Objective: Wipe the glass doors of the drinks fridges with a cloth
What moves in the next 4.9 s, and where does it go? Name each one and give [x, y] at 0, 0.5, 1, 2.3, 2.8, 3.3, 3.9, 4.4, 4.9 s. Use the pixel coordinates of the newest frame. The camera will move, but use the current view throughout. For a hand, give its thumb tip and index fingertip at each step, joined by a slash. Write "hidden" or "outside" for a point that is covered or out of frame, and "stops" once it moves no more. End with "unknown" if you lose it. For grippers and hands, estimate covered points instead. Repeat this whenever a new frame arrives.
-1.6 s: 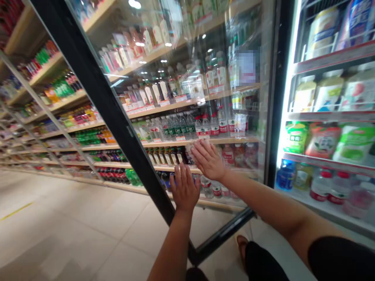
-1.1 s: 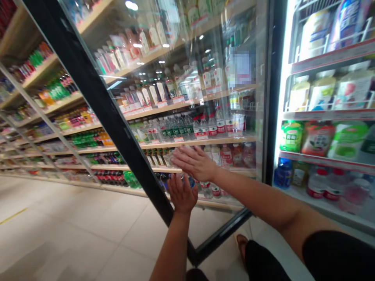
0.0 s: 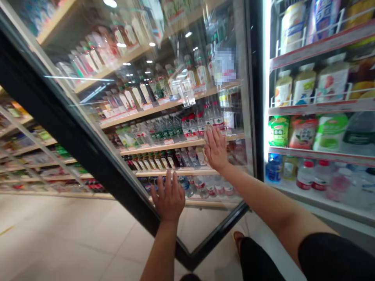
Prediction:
small pale cloth: [212, 137] [233, 132] [247, 141] [163, 160] [163, 178] [145, 183] [160, 183] [157, 177] [155, 169]
left hand: [179, 184]/[175, 173] [179, 183]/[175, 172] [178, 184]/[176, 173] [179, 188]/[169, 185] [182, 186]/[175, 181] [168, 187]/[155, 175] [177, 185]/[169, 172] [175, 180]/[165, 167] [175, 173]/[164, 158]
right hand: [207, 147]/[207, 132] [228, 135]/[233, 123] [247, 135]/[251, 128] [168, 175]/[153, 167] [195, 156]/[190, 141] stops

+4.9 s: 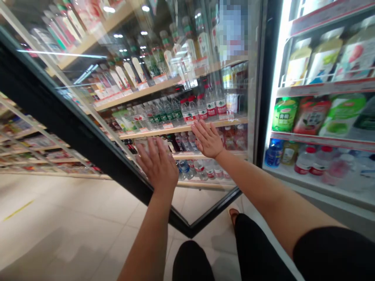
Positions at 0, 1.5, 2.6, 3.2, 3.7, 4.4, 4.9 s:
small pale cloth: [152, 152] [153, 141] [185, 131] [201, 109] [217, 119] [239, 128] [250, 125]
left hand: [173, 156]/[161, 142] [175, 150]/[164, 133] [172, 160]/[158, 148] [173, 159]/[158, 147] unknown
right hand: [195, 141]/[189, 127] [196, 141]/[189, 128] [182, 145]/[173, 133] [199, 127]/[194, 108] [213, 128]/[217, 111] [236, 125]/[244, 112] [248, 116]/[251, 106]

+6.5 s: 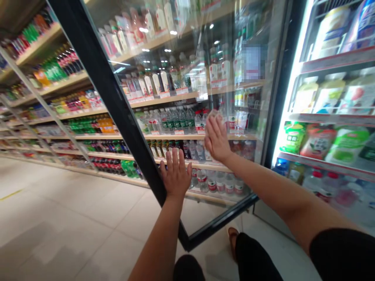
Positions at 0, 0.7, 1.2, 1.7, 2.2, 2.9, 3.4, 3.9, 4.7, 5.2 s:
small pale cloth: [214, 125] [197, 142] [216, 127] [220, 129] [235, 123] [243, 143] [224, 149] [249, 142] [250, 119] [256, 120]
right hand: [208, 138]/[209, 121] [199, 158]/[188, 147] [211, 142]/[207, 127] [216, 144]/[211, 129] [227, 135]/[229, 119] [237, 145]/[243, 131] [219, 156]/[216, 142] [247, 139]/[254, 128] [244, 125]/[249, 111] [252, 122]/[260, 109]

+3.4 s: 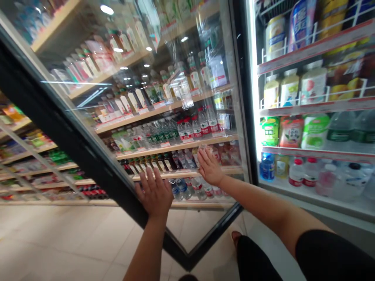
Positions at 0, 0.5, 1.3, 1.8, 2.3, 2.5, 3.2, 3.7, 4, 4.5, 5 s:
small pale cloth: [204, 157] [229, 144] [223, 123] [231, 122] [227, 121] [221, 122] [200, 125] [195, 149] [199, 126] [162, 150] [204, 133]
right hand: [201, 165]/[195, 152] [226, 142]/[231, 130] [220, 129]/[221, 116] [227, 126]/[232, 113] [224, 127]/[226, 113] unknown

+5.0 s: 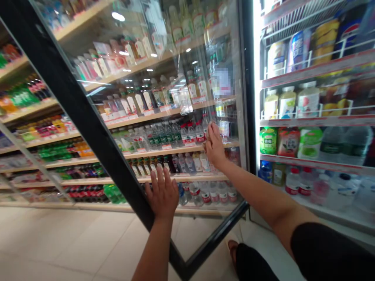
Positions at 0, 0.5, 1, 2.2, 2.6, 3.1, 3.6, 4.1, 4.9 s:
small pale cloth: [212, 137] [192, 141] [220, 132] [217, 150] [237, 128] [168, 172] [175, 179] [157, 165] [158, 164]
left hand: [174, 180]/[166, 169] [174, 180]/[166, 168] [174, 180]/[165, 168] [174, 180]/[166, 169] [174, 181]/[166, 168] [174, 184]/[175, 176] [176, 188]/[178, 175] [173, 175]/[167, 161] [171, 176]/[172, 160]
right hand: [209, 144]/[208, 127] [193, 153]/[185, 138] [216, 140]/[216, 124] [213, 155]/[210, 141] [234, 122]/[234, 113] [171, 185]/[158, 174] [201, 155]/[198, 142] stops

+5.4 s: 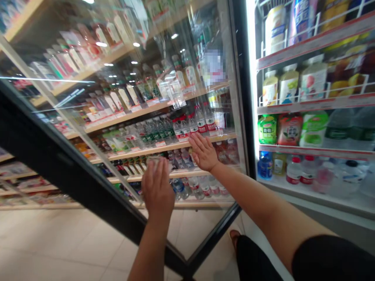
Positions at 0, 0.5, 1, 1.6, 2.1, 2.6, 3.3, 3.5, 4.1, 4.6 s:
small pale cloth: [158, 167] [144, 170] [138, 168] [163, 162] [130, 160] [141, 160] [154, 165] [146, 164] [155, 155] [175, 146]
left hand: [167, 180]/[171, 163] [157, 182]/[146, 166] [150, 179]/[143, 161] [171, 173]/[170, 156] [143, 170]/[133, 151] [155, 170]/[146, 153] [159, 173]/[149, 158] [156, 173]/[145, 157] [164, 167]/[156, 151] [183, 156]/[174, 140]

